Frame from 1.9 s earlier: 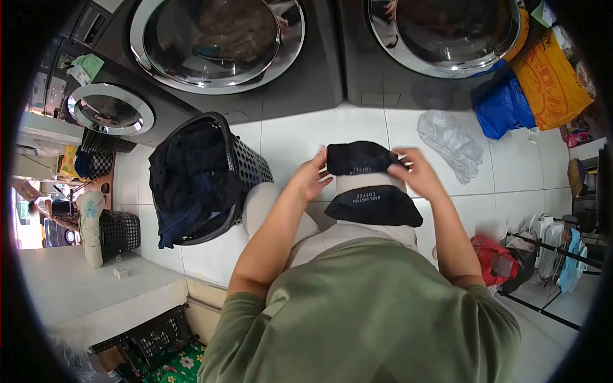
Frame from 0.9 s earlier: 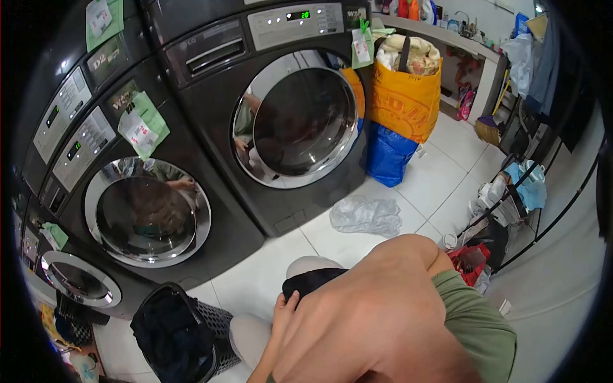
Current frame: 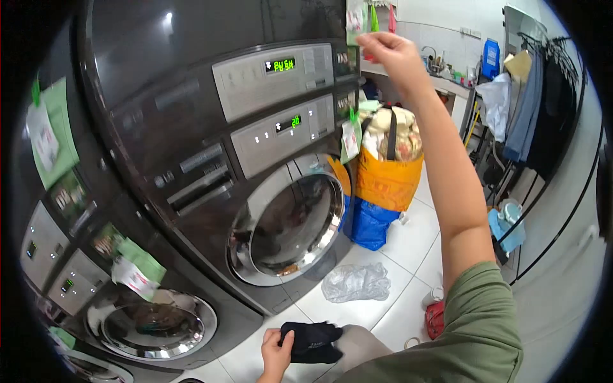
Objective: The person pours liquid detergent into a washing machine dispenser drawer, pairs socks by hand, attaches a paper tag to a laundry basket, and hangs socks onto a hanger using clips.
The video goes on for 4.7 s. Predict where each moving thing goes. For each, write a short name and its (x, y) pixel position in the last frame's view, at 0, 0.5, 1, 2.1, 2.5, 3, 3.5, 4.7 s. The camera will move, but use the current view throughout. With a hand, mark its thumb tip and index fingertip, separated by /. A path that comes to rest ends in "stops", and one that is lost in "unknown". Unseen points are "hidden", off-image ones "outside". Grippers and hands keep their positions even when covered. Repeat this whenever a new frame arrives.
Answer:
black ankle sock: (311, 335) outside (279, 321) (367, 319) (302, 312) (330, 359) (320, 277) hidden
black ankle sock: (316, 354) (308, 358) (284, 369) hidden hidden hidden hidden hidden
green and white paper tag with white peg: (356, 23) (352, 35) (389, 10) (392, 8) (392, 12) (389, 2) (392, 3) (357, 101)
left hand: (294, 336)/(290, 340) (278, 376)/outside (262, 328)/(244, 347) (409, 353)/(411, 351) (343, 344)/(334, 347) (351, 374)/(345, 376) (339, 288)/(326, 293) (299, 88)/(265, 66)
right hand: (361, 45)/(358, 43) outside/(362, 3) outside outside outside outside outside (287, 60)/(294, 83)

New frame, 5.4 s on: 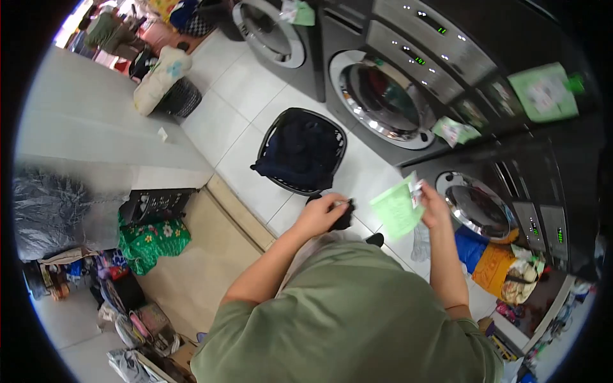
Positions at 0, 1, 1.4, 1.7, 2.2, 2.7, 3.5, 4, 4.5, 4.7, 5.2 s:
black ankle sock: (341, 213) hidden hidden hidden (272, 185) (210, 169) (204, 197) (229, 132) (240, 214) (306, 266) (433, 335)
green and white paper tag with white peg: (398, 207) (292, 147) (292, 150) (292, 149) (292, 154) (219, 132) (164, 105) (164, 105) hidden hidden hidden
black laundry basket of dark clothes: (302, 151) (302, 151) (302, 151) (302, 151) (297, 149) (232, 133) (184, 110) (184, 110) hidden hidden hidden
left hand: (347, 208)/(345, 201) (300, 154)/(294, 141) (299, 157)/(293, 143) (286, 164)/(276, 154) (268, 170)/(268, 176) (202, 163)/(208, 165) (204, 200)/(205, 201) (194, 145)/(199, 142) (261, 211)/(267, 209) (303, 277)/(316, 270) (434, 340)/(439, 335)
right hand: (424, 183)/(415, 181) (311, 140)/(313, 138) (305, 142)/(307, 141) (322, 144)/(330, 136) (332, 159)/(336, 154) (257, 128)/(260, 126) (207, 138)/(208, 135) (250, 129)/(241, 125) (270, 232)/(288, 226) (304, 269)/(316, 266) (428, 343)/(436, 344)

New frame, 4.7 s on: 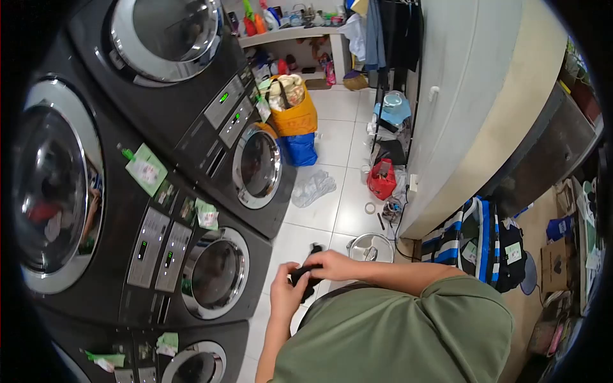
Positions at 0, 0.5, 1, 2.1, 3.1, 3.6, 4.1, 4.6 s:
black ankle sock: (305, 276) (306, 151) (305, 99) (341, 159) (344, 155) (345, 157) (343, 157) (354, 117)
black ankle sock: hidden hidden (296, 105) hidden (342, 161) hidden hidden hidden
left hand: (308, 274)/(300, 268) (310, 148)/(307, 147) (301, 98)/(303, 92) (335, 155)/(333, 155) (340, 155)/(337, 156) (341, 156)/(337, 158) (342, 157)/(339, 157) (352, 113)/(351, 112)
right hand: (311, 276)/(307, 269) (315, 150)/(314, 142) (322, 106)/(324, 103) (389, 204)/(390, 204) (393, 208)/(393, 207) (394, 215)/(397, 215) (393, 206)/(396, 207) (386, 192)/(389, 197)

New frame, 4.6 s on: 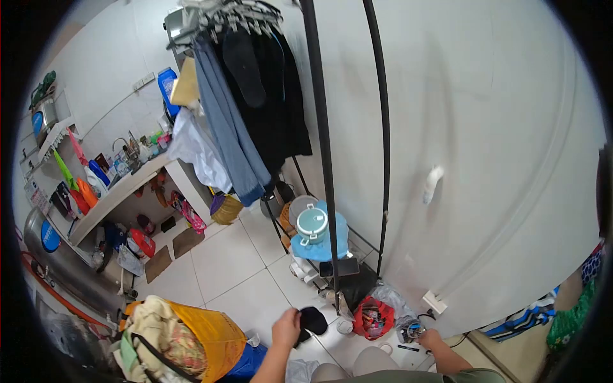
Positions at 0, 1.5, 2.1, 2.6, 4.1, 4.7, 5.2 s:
black ankle sock: (311, 322) (278, 30) (267, 33) (273, 19) stops
black ankle sock: hidden (254, 47) (250, 52) (209, 42) (217, 41) (218, 48) (225, 23)
small binder clip: hidden hidden hidden hidden (245, 19) (189, 26) (152, 36)
left hand: (300, 315)/(297, 314) (289, 10)/(291, 8) (287, 10)/(288, 8) (235, 8)/(246, 4) (246, 28)/(248, 24) (250, 30)/(258, 30) (260, 2)/outside
right hand: (414, 340)/(420, 339) (282, 4)/outside outside (229, 33)/(250, 27) (241, 24)/(250, 26) (244, 24)/(253, 26) (154, 42)/(166, 33)

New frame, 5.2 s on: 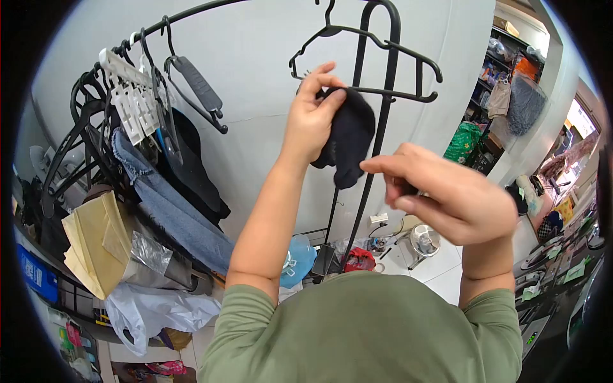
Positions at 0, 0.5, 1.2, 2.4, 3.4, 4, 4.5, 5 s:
black ankle sock: (352, 134) (352, 123) (349, 126) (383, 130) hidden hidden hidden hidden
black plastic hanger: (364, 63) (348, 52) (339, 57) (374, 86) hidden hidden hidden hidden
small binder clip: (407, 188) (352, 70) (358, 82) hidden hidden hidden hidden hidden
left hand: (341, 95)/(342, 88) (353, 86)/(348, 79) (347, 85)/(342, 80) (314, 244)/(313, 247) (453, 237)/(448, 237) (498, 251)/(495, 252) (475, 266)/(472, 265) (484, 268)/(481, 268)
right hand: (393, 197)/(378, 173) (356, 74)/(353, 63) (356, 83)/(360, 74) (473, 155)/(473, 148) (489, 308)/(487, 311) (473, 329)/(469, 334) (480, 326)/(478, 329) (414, 319)/(410, 321)

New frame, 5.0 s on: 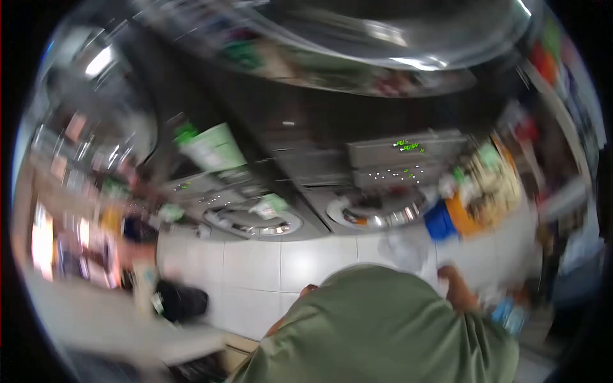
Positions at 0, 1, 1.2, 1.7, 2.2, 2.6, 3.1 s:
crumpled translucent plastic bag: (404, 249) (404, 249) (407, 252) (425, 300) (454, 349) hidden hidden
left hand: (319, 287)/(316, 287) (369, 279)/(370, 266) (369, 276)/(371, 262) (418, 306)/(420, 305) (353, 267)/(352, 266) (309, 299)/(322, 302) (240, 325)/(244, 327)
right hand: (438, 263)/(439, 262) (402, 269)/(404, 269) (401, 264)/(401, 265) (421, 308)/(430, 302) (446, 344)/(461, 340) (398, 267)/(400, 267) (315, 272)/(319, 278)

